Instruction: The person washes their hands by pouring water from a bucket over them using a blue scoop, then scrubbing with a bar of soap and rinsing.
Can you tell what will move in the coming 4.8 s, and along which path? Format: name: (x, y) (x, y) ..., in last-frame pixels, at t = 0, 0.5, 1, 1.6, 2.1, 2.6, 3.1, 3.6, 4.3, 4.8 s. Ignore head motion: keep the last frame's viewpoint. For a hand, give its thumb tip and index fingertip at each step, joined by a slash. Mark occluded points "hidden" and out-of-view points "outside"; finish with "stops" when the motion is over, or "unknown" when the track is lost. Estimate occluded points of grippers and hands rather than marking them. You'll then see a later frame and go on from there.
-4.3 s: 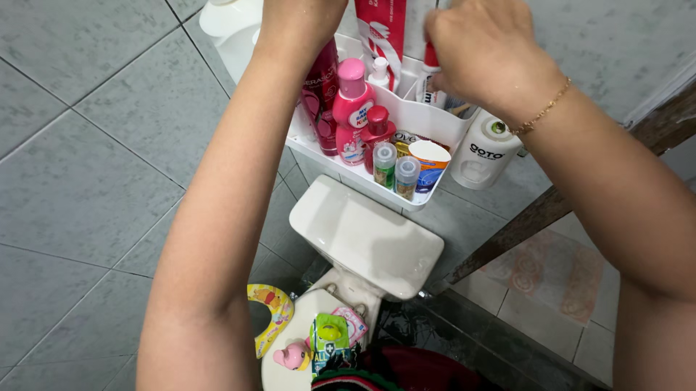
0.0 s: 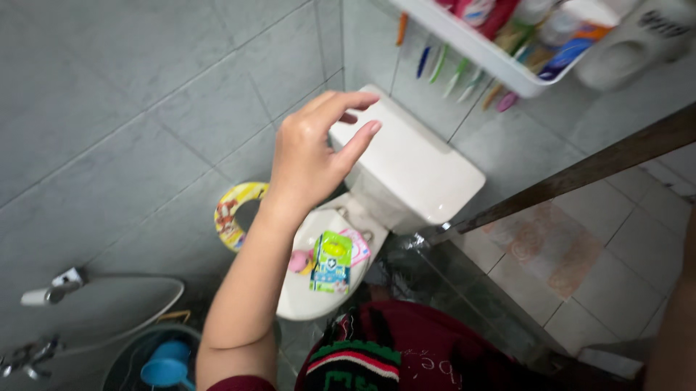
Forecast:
blue plastic water scoop: (166, 367) (166, 367) (166, 367) (166, 367) (166, 367) (177, 359) outside (159, 307) (428, 182) (437, 157)
left hand: (376, 127)/(371, 101) (291, 218)/(285, 199) (252, 252)/(244, 235) outside outside outside outside outside (406, 213)/(404, 188) (393, 155)/(379, 133)

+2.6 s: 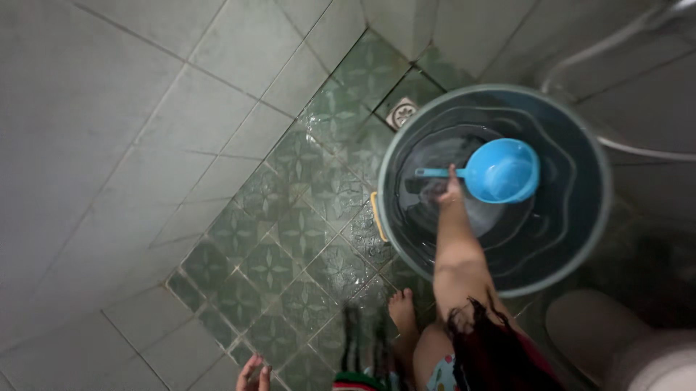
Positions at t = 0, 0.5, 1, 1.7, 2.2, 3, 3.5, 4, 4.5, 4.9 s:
blue plastic water scoop: (500, 172) (426, 183) outside hidden hidden hidden hidden hidden hidden hidden
left hand: (265, 353)/(252, 343) (296, 363)/(282, 345) (433, 355)/(426, 315) outside outside outside outside outside outside outside
right hand: (452, 148)/(446, 153) (423, 216)/(428, 213) outside outside unknown

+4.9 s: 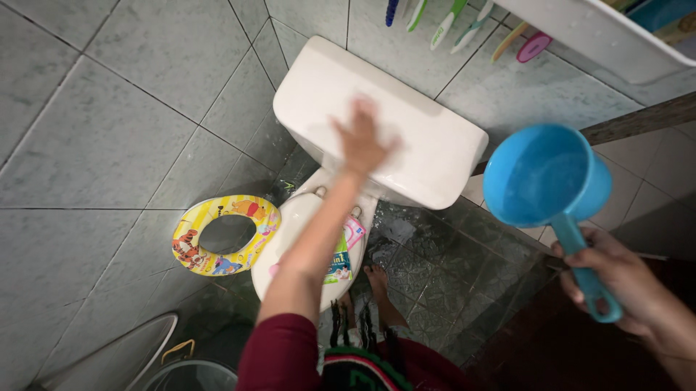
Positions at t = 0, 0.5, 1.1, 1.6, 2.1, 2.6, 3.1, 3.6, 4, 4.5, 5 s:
blue plastic water scoop: (545, 177) (521, 149) (561, 193) (539, 200) (537, 183) (512, 186) (507, 185) (483, 191) (477, 187) (466, 188) (476, 192)
green toothbrush: (416, 15) (416, 15) (416, 15) (416, 15) (416, 15) (416, 15) outside (403, 37) (339, 13) (402, 20) (376, 5)
left hand: (398, 138)/(370, 103) (450, 154)/(448, 124) (451, 145)/(435, 106) (322, 104)/(286, 87) (460, 221)/(458, 183) (384, 47)/(365, 20) outside (396, 77)/(394, 61) (350, 51)/(346, 25) (397, 59)/(397, 30) (381, 29)/(383, 7)
right hand: (568, 255)/(555, 249) (512, 253)/(522, 236) (596, 288)/(571, 277) (587, 299)/(564, 282) (581, 287)/(572, 279) (577, 285)/(548, 265) (576, 294)/(543, 254) (559, 292)/(523, 263) (551, 286)/(518, 253) (536, 285)/(506, 249) (546, 291)/(513, 255)

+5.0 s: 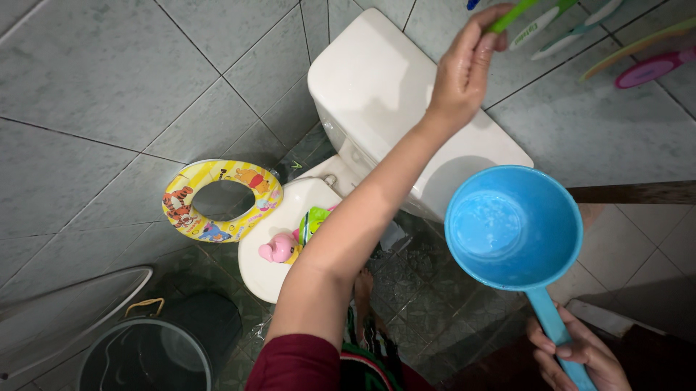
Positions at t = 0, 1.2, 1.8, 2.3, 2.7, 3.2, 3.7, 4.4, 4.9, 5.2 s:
blue plastic water scoop: (513, 228) (544, 222) (558, 257) (527, 240) (539, 256) (568, 272) (591, 294) (543, 258) (455, 227) (438, 253)
green toothbrush: (517, 13) outside stops
pink duck toy: (280, 249) (280, 249) (290, 246) (298, 244) (291, 252) (434, 167) (487, 100) (481, 85) stops
left hand: (492, 38)/(503, 15) (461, 163)/(459, 138) (316, 92)/(297, 74) (297, 255)/(284, 232) (296, 252)/(289, 241) (453, 133)/(451, 91) (503, 78)/(514, 12) (446, 126)/(416, 76) (215, 198)/(202, 200) (219, 205)/(173, 201)
right hand: (562, 347)/(532, 301) (585, 345)/(560, 305) (594, 382)/(563, 331) (564, 361)/(537, 311) (570, 383)/(543, 331) outside/(559, 349) outside/(576, 372) (571, 387)/(544, 331) (511, 326)/(490, 291) (486, 320)/(470, 292)

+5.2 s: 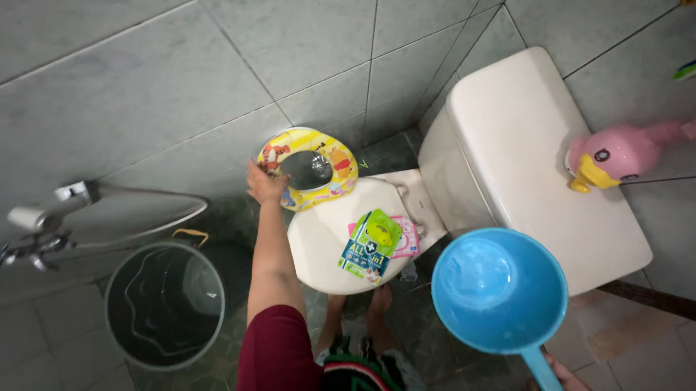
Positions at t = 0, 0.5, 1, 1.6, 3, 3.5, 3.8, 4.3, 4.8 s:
blue plastic water scoop: (499, 291) (505, 287) (574, 323) (617, 351) (550, 215) (614, 286) (646, 320) stops
yellow cartoon potty seat: (307, 168) (309, 156) (611, 175) outside outside stops
small lime-yellow scrubber: (380, 232) (380, 232) (380, 232) (380, 232) (393, 219) (475, 164) (578, 86) (565, 88) (582, 80)
left hand: (290, 176)/(252, 159) (292, 169)/(275, 154) (356, 70)/(309, 29) outside (404, 223)/(405, 216) (496, 186)/(498, 151) (604, 88)/(635, 78) (581, 115)/(607, 70) (669, 146)/(670, 92)
right hand: (538, 376)/(523, 341) (537, 385)/(531, 345) outside outside (574, 317)/(554, 281) outside/(605, 359) outside outside outside/(622, 390)

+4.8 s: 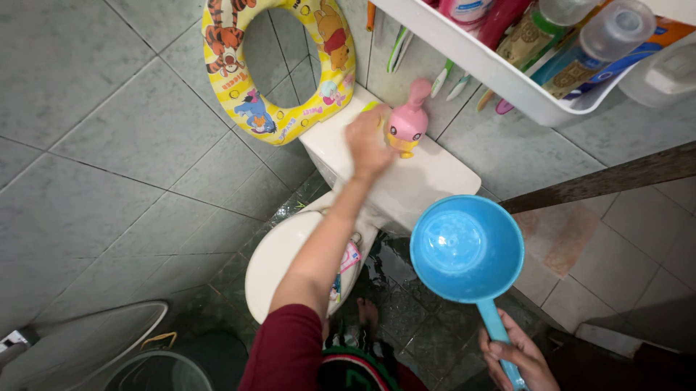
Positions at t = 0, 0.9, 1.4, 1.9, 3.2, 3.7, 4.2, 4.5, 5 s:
blue plastic water scoop: (467, 249) (470, 249) (462, 240) (456, 239) (377, 269) (250, 379) (194, 380) outside (180, 381)
pink duck toy: (408, 124) (384, 104) (383, 107) (383, 107) (383, 107) hidden hidden hidden hidden
small lime-yellow scrubber: (375, 112) (340, 114) (345, 110) (369, 112) (369, 112) hidden hidden hidden hidden
green and pink refill pouches: (346, 264) (346, 264) (346, 264) (346, 264) (253, 335) outside outside outside outside
left hand: (407, 138)/(386, 110) (399, 131)/(366, 93) (353, 114)/(333, 94) (304, 187)/(297, 180) (252, 360)/(246, 355) outside outside outside outside
right hand: (490, 338)/(481, 309) (496, 342)/(487, 309) (492, 328)/(483, 298) (497, 332)/(480, 302) (427, 334)/(417, 312) outside/(294, 385) outside/(216, 387) outside outside

